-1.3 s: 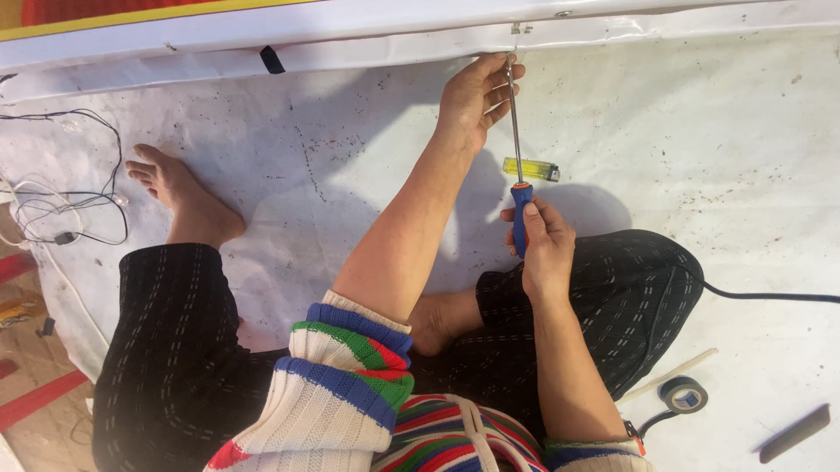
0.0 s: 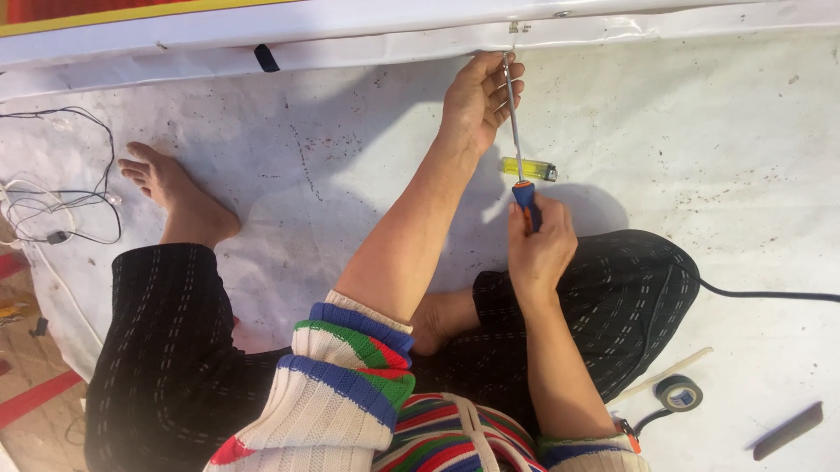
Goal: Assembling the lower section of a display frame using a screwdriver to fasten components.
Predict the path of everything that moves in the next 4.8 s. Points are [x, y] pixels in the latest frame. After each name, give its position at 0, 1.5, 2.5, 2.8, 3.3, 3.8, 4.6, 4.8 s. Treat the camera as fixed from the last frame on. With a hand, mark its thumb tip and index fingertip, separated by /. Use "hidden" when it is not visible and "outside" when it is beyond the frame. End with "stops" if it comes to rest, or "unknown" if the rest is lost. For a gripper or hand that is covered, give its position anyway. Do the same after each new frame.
blue and orange screwdriver: [522, 191] [511, 197] [501, 197] [508, 195] [501, 197] [508, 197] [507, 204] [500, 213]
left hand: [493, 57]/[511, 57] [498, 57]/[510, 58] [499, 57]/[516, 62] [501, 55]/[518, 59] [498, 56]/[513, 63] [504, 54]/[517, 59] [501, 66]/[517, 69] [492, 81]/[506, 86]
right hand: [517, 209]/[535, 201] [534, 211]/[502, 201] [511, 213]/[495, 213] [525, 206]/[503, 203] [511, 209]/[492, 211] [522, 210]/[500, 209] [506, 219]/[509, 215] [498, 227]/[499, 221]

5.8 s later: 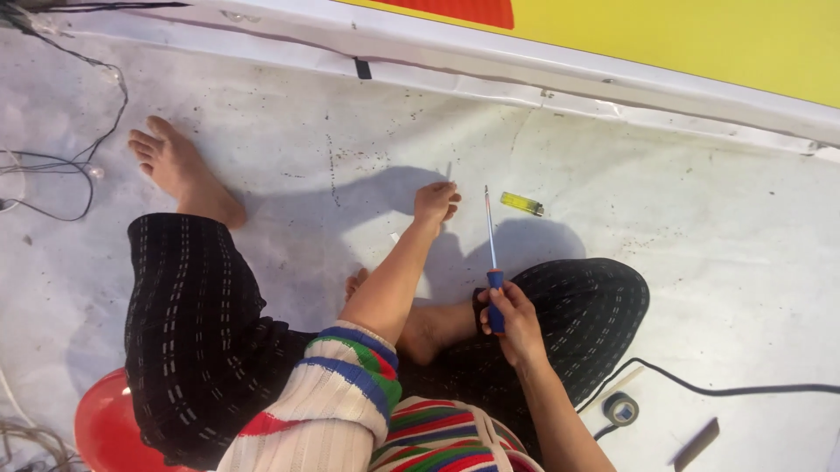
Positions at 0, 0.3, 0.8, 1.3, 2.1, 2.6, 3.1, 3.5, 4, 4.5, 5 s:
blue and orange screwdriver: [495, 277] [502, 273] [492, 267] [509, 255] [571, 240] [572, 237] [581, 235] [586, 242] [578, 243] [599, 251] [602, 255]
left hand: [451, 186]/[451, 187] [438, 182]/[435, 178] [442, 160]/[450, 149] [583, 110]/[622, 56] [609, 114]/[638, 81] [611, 104]/[637, 75] [594, 98]/[612, 67] [587, 144]/[593, 123] [599, 205]/[604, 231] [608, 247]/[620, 242] [609, 252]/[612, 245]
right hand: [495, 288]/[490, 282] [500, 283]/[496, 278] [493, 280]/[490, 273] [506, 274]/[503, 260] [565, 258]/[566, 240] [567, 254]/[562, 239] [562, 258]/[594, 239] [599, 265]/[580, 246] [555, 274]/[595, 245] [595, 273]/[616, 256] [577, 289]/[612, 272]

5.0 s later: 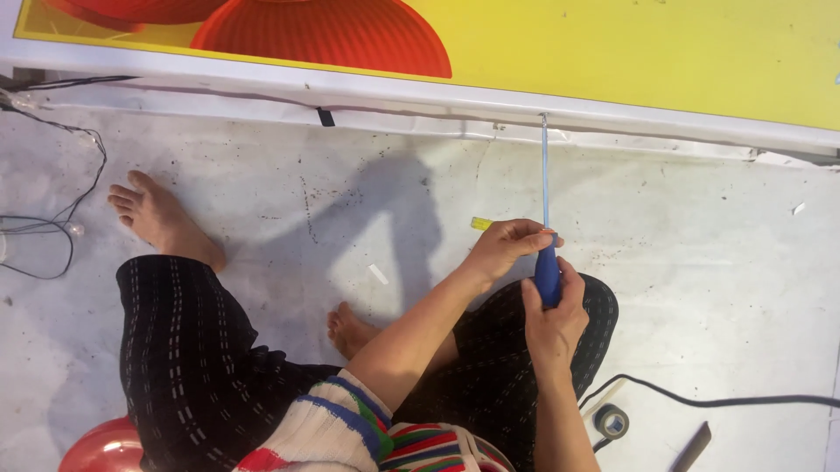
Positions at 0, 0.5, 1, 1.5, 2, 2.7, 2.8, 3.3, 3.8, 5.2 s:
blue and orange screwdriver: [546, 245] [542, 240] [546, 236] [539, 239] [539, 237] [535, 235] [540, 234] [532, 232] [539, 236] [534, 239]
right hand: [529, 279]/[557, 260] [556, 275]/[544, 286] [567, 266]/[549, 268] [524, 267]/[555, 244] [525, 271]/[556, 251] [540, 274]/[545, 251] [547, 270]/[543, 248] [534, 266]/[539, 239] [550, 265]/[547, 242] [513, 275]/[549, 249]

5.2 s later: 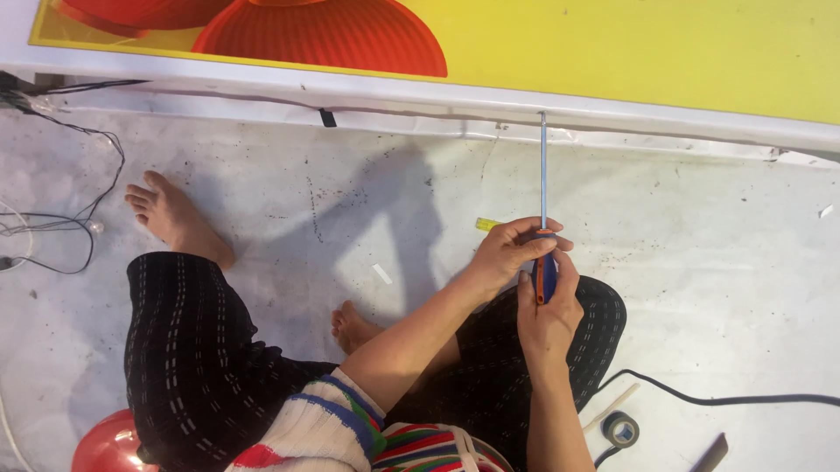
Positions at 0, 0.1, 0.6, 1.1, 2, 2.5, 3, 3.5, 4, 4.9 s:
blue and orange screwdriver: [543, 237] [543, 239] [538, 242] [523, 270] [440, 297] [442, 296] [440, 295] [441, 296] [440, 296] [432, 300]
left hand: [555, 246]/[561, 229] [556, 245]/[561, 226] [551, 238]/[553, 222] [397, 136]/[381, 108] [313, 102]/[278, 86] [312, 91]/[316, 63] [301, 88]/[309, 45] [317, 90]/[312, 46] [327, 106]/[305, 77] [433, 133]/[425, 117]
right hand: [522, 274]/[560, 247] [535, 272]/[556, 247] [531, 271]/[553, 245] [519, 303]/[530, 268] [451, 324]/[453, 298] [452, 322]/[454, 296] [451, 320]/[453, 295] [451, 321]/[452, 295] [452, 323]/[452, 296] [445, 327]/[445, 299]

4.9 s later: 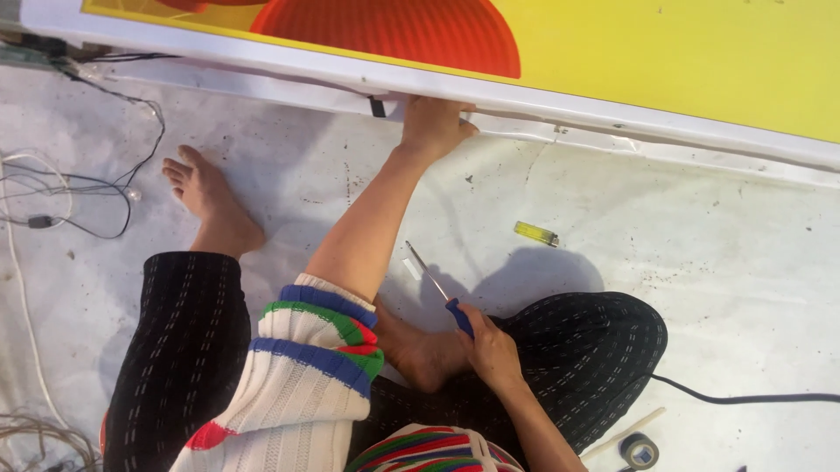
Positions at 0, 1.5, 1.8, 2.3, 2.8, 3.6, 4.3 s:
left hand: [474, 131]/[467, 113] [466, 127]/[449, 102] [454, 130]/[435, 111] [488, 130]/[445, 79] [498, 130]/[474, 89] [545, 137]/[539, 107] [535, 134]/[533, 110]

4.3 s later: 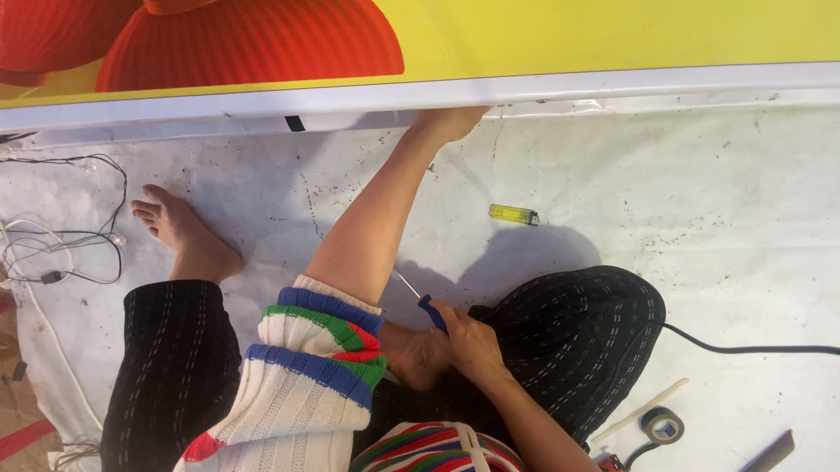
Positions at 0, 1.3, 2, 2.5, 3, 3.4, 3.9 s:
blue and orange screwdriver: [424, 302] [415, 296] [412, 287] stops
left hand: [484, 104]/[476, 78] [275, 114]/[272, 99] [311, 125]/[306, 106] [312, 124]/[304, 103] [314, 120]/[305, 103] [286, 126]/[223, 106] [211, 121]/[220, 119]
right hand: [435, 330]/[433, 302] [426, 321]/[426, 294] [427, 317]/[423, 288] [428, 318]/[424, 288] stops

